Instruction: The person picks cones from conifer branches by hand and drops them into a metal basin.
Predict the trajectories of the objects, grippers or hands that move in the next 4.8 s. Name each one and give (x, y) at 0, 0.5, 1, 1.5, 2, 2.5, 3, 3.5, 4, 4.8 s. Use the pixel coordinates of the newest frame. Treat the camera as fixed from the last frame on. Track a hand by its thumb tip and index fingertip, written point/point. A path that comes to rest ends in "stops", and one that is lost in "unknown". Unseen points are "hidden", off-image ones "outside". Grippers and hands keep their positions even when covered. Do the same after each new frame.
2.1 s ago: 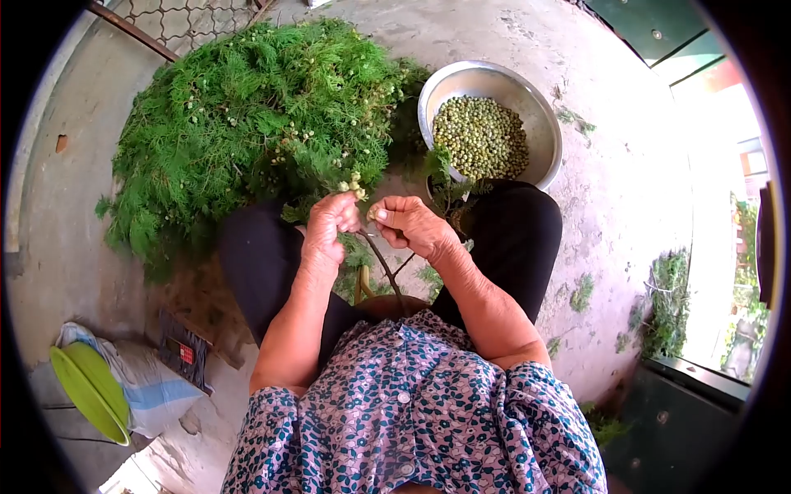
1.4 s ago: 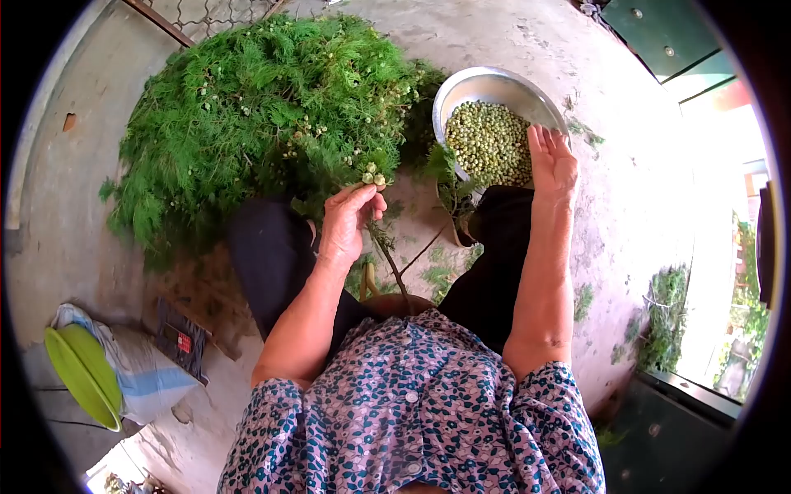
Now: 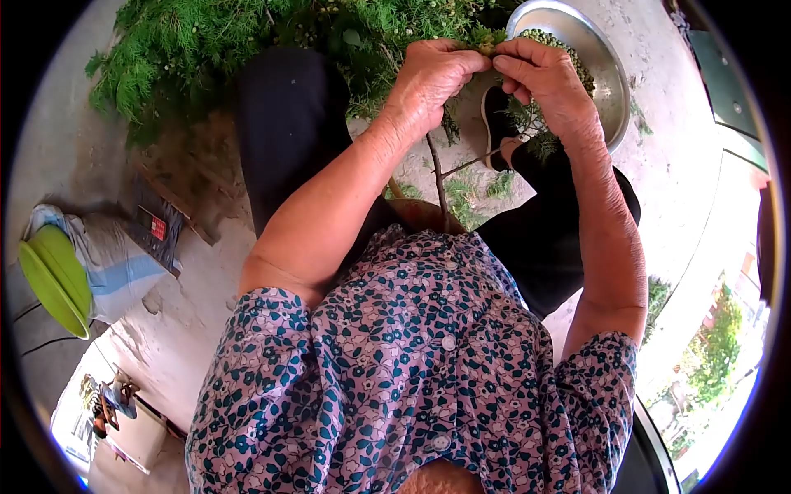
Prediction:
conifer branch with cones: (430, 133) (428, 138) (429, 144) (430, 139) (416, 131) (418, 127) (408, 109) (481, 24) outside (477, 3)
left hand: (486, 65)/(480, 66) (483, 59)/(474, 71) (487, 77)/(485, 84) (486, 70)/(485, 76) (487, 94)/(485, 85) (501, 81)/(499, 78) (498, 79)/(495, 74) (555, 87)/(532, 22) (510, 129)/(502, 103) (348, 365)/(340, 347)
right hand: (499, 57)/(493, 58) (531, 43)/(515, 37) (489, 58)/(485, 49) (536, 59)/(530, 52) (499, 73)/(492, 68) (622, 103)/(609, 94) (420, 151)/(424, 131) (500, 107)/(512, 93) (546, 42)/(542, 54) (523, 76)/(523, 94)

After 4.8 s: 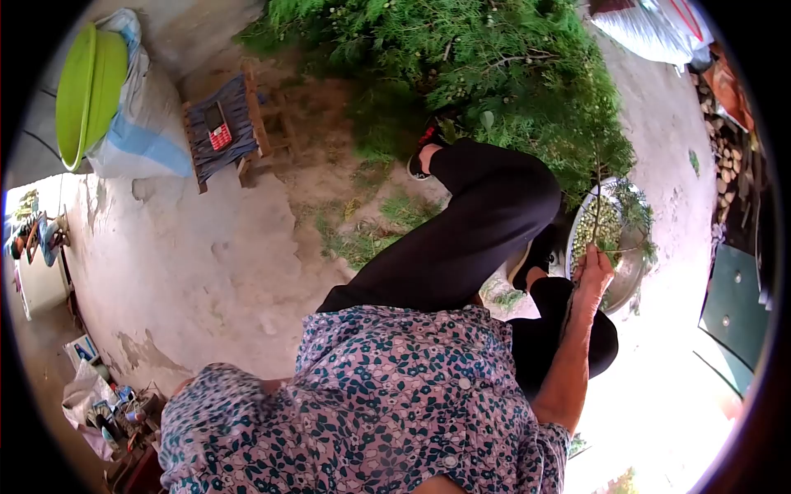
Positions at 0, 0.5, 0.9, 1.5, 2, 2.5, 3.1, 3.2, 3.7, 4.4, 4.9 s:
conifer branch with cones: (601, 179) (620, 182) (644, 150) (622, 107) (629, 114) (602, 102) (629, 140) (632, 143) (641, 137) (634, 128) (651, 138)
left hand: (313, 374)/(313, 354) (375, 150)/(374, 122) (593, 122)/(589, 118) (615, 60)/(607, 54) (646, 77)/(644, 76) (620, 82)/(623, 69) (643, 145)/(645, 114) (641, 145)/(647, 119) (649, 128)/(651, 118) (644, 127)/(643, 121) (658, 140)/(652, 140)
right hand: (593, 244)/(586, 255) (601, 252)/(587, 256) (605, 245)/(588, 251) (587, 223)/(567, 234) (597, 200)/(575, 210) (587, 176)/(567, 189) (657, 137)/(645, 136) (649, 139)/(643, 141) (663, 145)/(660, 138) (655, 136)/(653, 132) (648, 134)/(643, 134)

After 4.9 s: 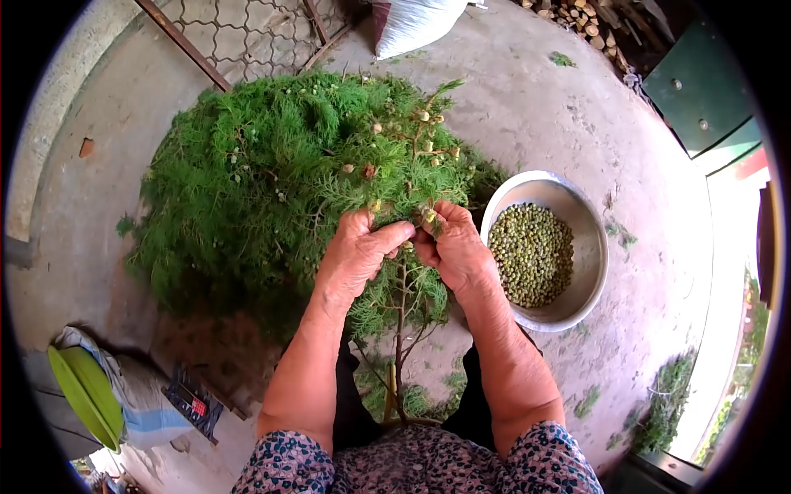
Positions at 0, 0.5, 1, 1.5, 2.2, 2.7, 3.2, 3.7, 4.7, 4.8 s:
conifer branch with cones: (407, 235) (407, 232) (403, 229) (414, 227) (396, 225) (406, 219) (398, 231) (400, 230) (383, 225) (385, 225)
left hand: (415, 226)/(413, 232) (407, 210)/(411, 216) (414, 215)/(413, 215) (414, 208)/(415, 214) (399, 200)/(401, 205) (409, 206)/(413, 217) (410, 206)/(404, 202) (402, 225)/(410, 211) (403, 234)/(413, 209) (406, 236)/(417, 210)
right hand: (420, 208)/(414, 218) (439, 193)/(425, 203) (411, 204)/(424, 201) (447, 188)/(436, 187) (396, 226)/(405, 216) (424, 211)/(421, 218) (449, 195)/(443, 195) (404, 231)/(412, 220) (419, 208)/(425, 197) (423, 203)/(428, 203)

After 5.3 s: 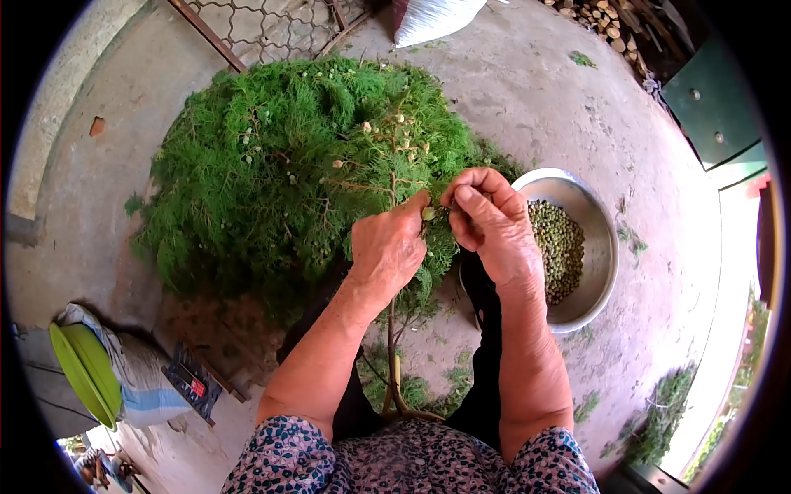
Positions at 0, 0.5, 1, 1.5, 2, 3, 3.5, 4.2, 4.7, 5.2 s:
conifer branch with cones: (393, 210) (413, 220) (442, 228) (447, 216) (440, 188) (445, 173) (398, 193) (369, 193) (378, 198) (325, 200)
left hand: (411, 227)/(424, 200) (420, 212)/(422, 196) (425, 191)/(426, 207) (411, 201)/(419, 216) (462, 248)/(453, 222) (402, 195)/(403, 177) (353, 214)/(355, 196) (337, 174)/(390, 166) (359, 188)/(394, 175) (298, 184)/(318, 159)
right hand: (465, 186)/(459, 185) (495, 183)/(487, 186) (587, 228)/(614, 225) (458, 212)/(456, 211) (443, 209)/(443, 194) (453, 201)/(449, 189) (425, 230)/(431, 198) (398, 250)/(392, 235) (411, 238)/(402, 218) (397, 266)/(386, 229)

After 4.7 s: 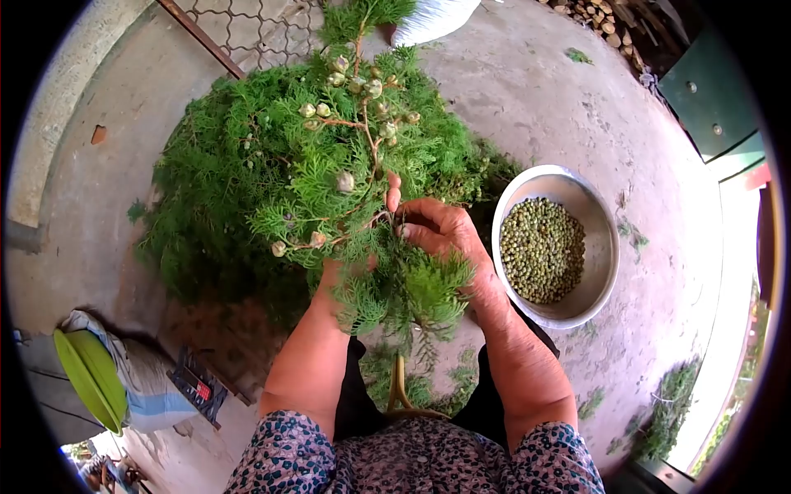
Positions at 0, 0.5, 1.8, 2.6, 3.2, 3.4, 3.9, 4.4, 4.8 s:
conifer branch with cones: (377, 198) (326, 202) (436, 151) (505, 136) (418, 148) (388, 153) (375, 166) (371, 164) (396, 175)
left hand: (358, 188)/(392, 175) (299, 186)/(318, 162) (369, 176)/(366, 173) (391, 181)/(391, 167) (387, 165)/(389, 147) (380, 159)/(372, 163) (390, 174)/(377, 172) (373, 164)/(365, 157) (384, 183)/(390, 169)
right hand: (410, 236)/(401, 217) (397, 265)/(386, 229) (432, 184)/(424, 189) (483, 161)/(473, 153) (394, 205)/(390, 200) (381, 220)/(374, 219) (368, 235)/(365, 246) (379, 261)/(398, 259) (418, 191)/(420, 174)

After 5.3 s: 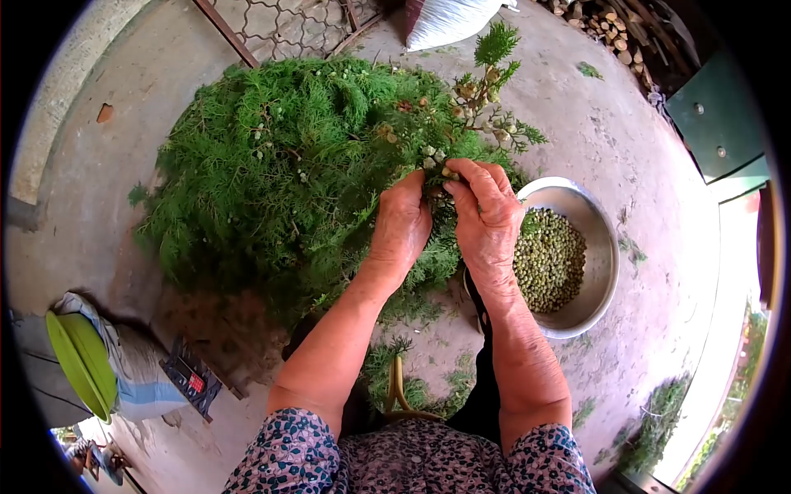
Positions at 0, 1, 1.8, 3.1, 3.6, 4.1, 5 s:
conifer branch with cones: (439, 185) (435, 186) (380, 178) (382, 186) (403, 189) (398, 187) (393, 180)
left hand: (418, 191)/(431, 177) (413, 199)/(427, 181) (385, 160)/(381, 153) (382, 170)/(377, 165) (410, 182)/(403, 174) (402, 178)/(396, 171) (392, 173)/(385, 164)
right hand: (457, 185)/(457, 162) (464, 185)/(459, 182) (479, 188)/(471, 177) (508, 172)/(499, 175) (501, 170)/(509, 167) (504, 172)/(498, 171) (532, 168)/(521, 161)

